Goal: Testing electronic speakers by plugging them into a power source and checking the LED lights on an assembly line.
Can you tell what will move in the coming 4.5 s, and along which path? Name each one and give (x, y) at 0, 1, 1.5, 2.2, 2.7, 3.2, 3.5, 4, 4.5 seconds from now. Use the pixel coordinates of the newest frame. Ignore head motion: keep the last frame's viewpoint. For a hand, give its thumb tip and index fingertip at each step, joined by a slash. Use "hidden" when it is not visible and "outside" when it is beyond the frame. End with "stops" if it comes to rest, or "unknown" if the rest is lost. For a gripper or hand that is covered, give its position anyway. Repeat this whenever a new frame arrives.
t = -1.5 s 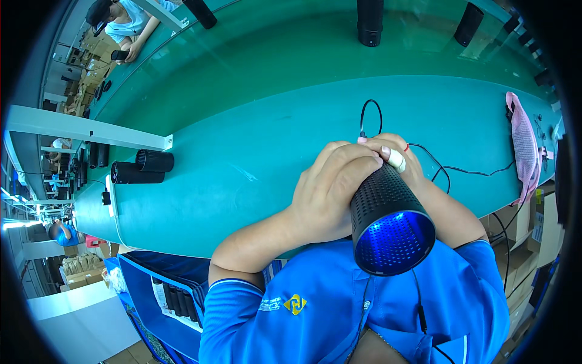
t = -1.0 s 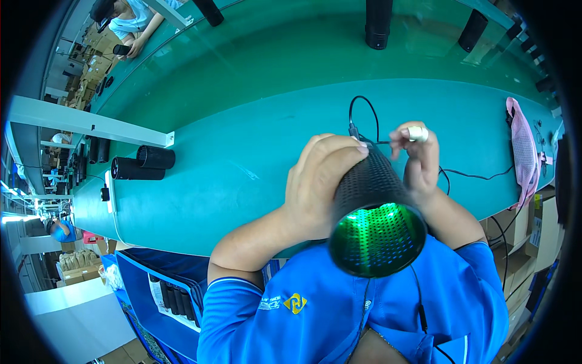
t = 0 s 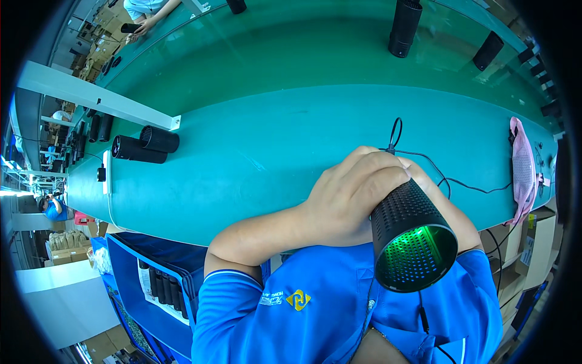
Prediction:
black perforated cylindrical speaker: (408, 229) (411, 227) (410, 222) (393, 215) (392, 215) (333, 125) (354, 138) (261, 88) (214, 44)
thin black test cables with plugs: (396, 134) (390, 134) (391, 133) (406, 155) (441, 170) (393, 166) (399, 158) (412, 143) (402, 143)
left hand: (396, 199)/(406, 175) (395, 199)/(406, 174) (389, 195)/(402, 164) (383, 203)/(397, 167) (380, 215)/(396, 175) (351, 174)/(347, 120) (366, 170)/(364, 132) (264, 84)/(269, 76) (234, 39)/(215, 41)
right hand: (383, 177)/(374, 169) (373, 179)/(365, 174) (373, 166)/(361, 172) (403, 168)/(400, 149) (391, 180)/(385, 170) (398, 149)/(393, 134) (368, 172)/(360, 164) (425, 103)/(413, 111) (405, 110)/(397, 118)

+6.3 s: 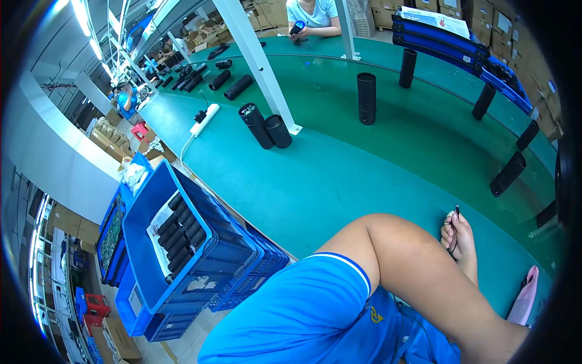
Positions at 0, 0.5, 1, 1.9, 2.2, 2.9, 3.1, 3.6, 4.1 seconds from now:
black perforated cylindrical speaker: (407, 68) (407, 68) (407, 68) (413, 72) (439, 96) (442, 167) (440, 162) (437, 172) (447, 247)
thin black test cables with plugs: (454, 235) (455, 220) (449, 223) (447, 245) (451, 241) (469, 239) (455, 237) (461, 242) (458, 249)
right hand: (456, 212)/(450, 219) (454, 212)/(449, 218) (450, 217)/(446, 222) (451, 224)/(444, 234) (464, 213)/(453, 225) (492, 227)/(476, 233) (470, 226)/(456, 237) (470, 231)/(464, 245) (465, 235)/(465, 250)

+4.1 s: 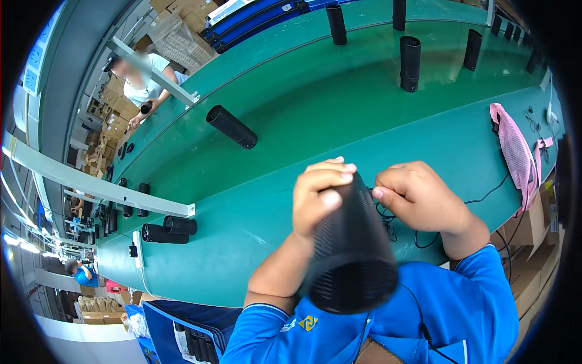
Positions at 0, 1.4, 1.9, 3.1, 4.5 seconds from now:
black perforated cylindrical speaker: (350, 244) (289, 162) (287, 164) (302, 148) (385, 243)
thin black test cables with plugs: (383, 209) (374, 198) (370, 198) (366, 200) (351, 143)
left hand: (361, 218)/(343, 182) (317, 185)/(305, 152) (315, 189)/(302, 155) (339, 188)/(305, 143) (374, 218)/(364, 192)
right hand: (379, 192)/(394, 201) (371, 203)/(367, 190) (361, 209)/(368, 200) (367, 195)/(361, 142) (360, 201)/(356, 174)

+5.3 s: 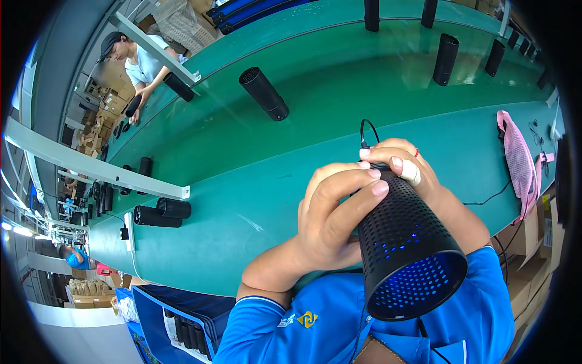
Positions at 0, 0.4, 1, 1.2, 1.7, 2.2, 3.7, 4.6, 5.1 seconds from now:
black perforated cylindrical speaker: (406, 243) (404, 233) (398, 247) (413, 248) (420, 242) (419, 247) (369, 241) (305, 147) (344, 31)
thin black test cables with plugs: (367, 132) (361, 130) (382, 136) (388, 144) (387, 141) (387, 145) (411, 209) (378, 194) (387, 147)
left hand: (388, 214)/(386, 186) (385, 209)/(382, 181) (390, 222)/(383, 192) (397, 228)/(400, 199) (398, 225)/(402, 192) (399, 230)/(403, 194) (379, 225)/(381, 189) (324, 169)/(313, 121) (359, 37)/(341, 29)
right hand: (369, 195)/(374, 164) (379, 185)/(385, 139) (380, 175)/(371, 172) (386, 180)/(374, 174) (379, 181)/(366, 159) (381, 186)/(372, 178) (388, 193)/(387, 183) (359, 173)/(364, 175) (380, 113)/(378, 125)

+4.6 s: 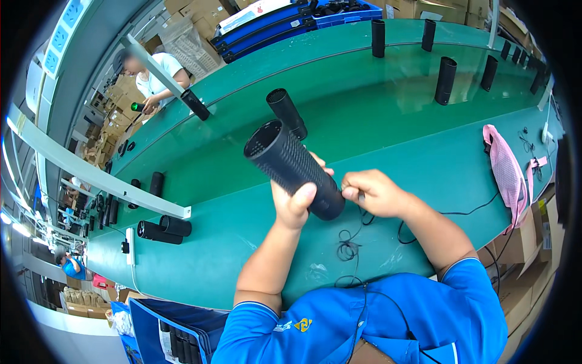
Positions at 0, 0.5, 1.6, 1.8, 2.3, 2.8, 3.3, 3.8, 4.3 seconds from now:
black perforated cylindrical speaker: (294, 170) (334, 64) (352, 74) stops
black perforated cylindrical speaker: (156, 186) (156, 186) (156, 186) (160, 183) (163, 183) (176, 176) (205, 127) (266, 173) (274, 175)
thin black test cables with plugs: (362, 211) (375, 170) (382, 163) (386, 167) (393, 165) (391, 165) (389, 164) (346, 219) (335, 223)
left hand: (310, 188)/(302, 148) (348, 69)/(332, 62) (190, 151)/(176, 153) (180, 169)/(170, 173) (178, 176)/(160, 182) (175, 181)/(164, 181) (206, 137)/(216, 128) (254, 185)/(284, 152) (253, 194)/(292, 161)
right hand: (345, 193)/(349, 195) (368, 139)/(366, 150) (376, 131)/(371, 138) (380, 134)/(375, 140) (389, 129)/(384, 136) unknown

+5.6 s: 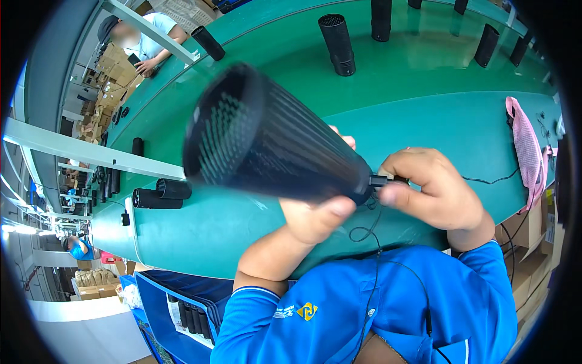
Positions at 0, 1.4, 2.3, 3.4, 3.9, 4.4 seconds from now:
black perforated cylindrical speaker: (277, 146) (283, 121) (306, 121) (407, 244) (408, 242) (404, 245)
thin black test cables with plugs: (384, 183) (371, 179) (396, 169) (363, 115) stops
left hand: (348, 199)/(323, 127) (316, 165)/(284, 121) (308, 163)/(314, 106) (380, 207)/(368, 188) unknown
right hand: (391, 185)/(388, 189) (361, 193)/(367, 182) (387, 190)/(382, 178) (365, 181)/(367, 152) (364, 180)/(366, 151) (363, 180)/(362, 153)

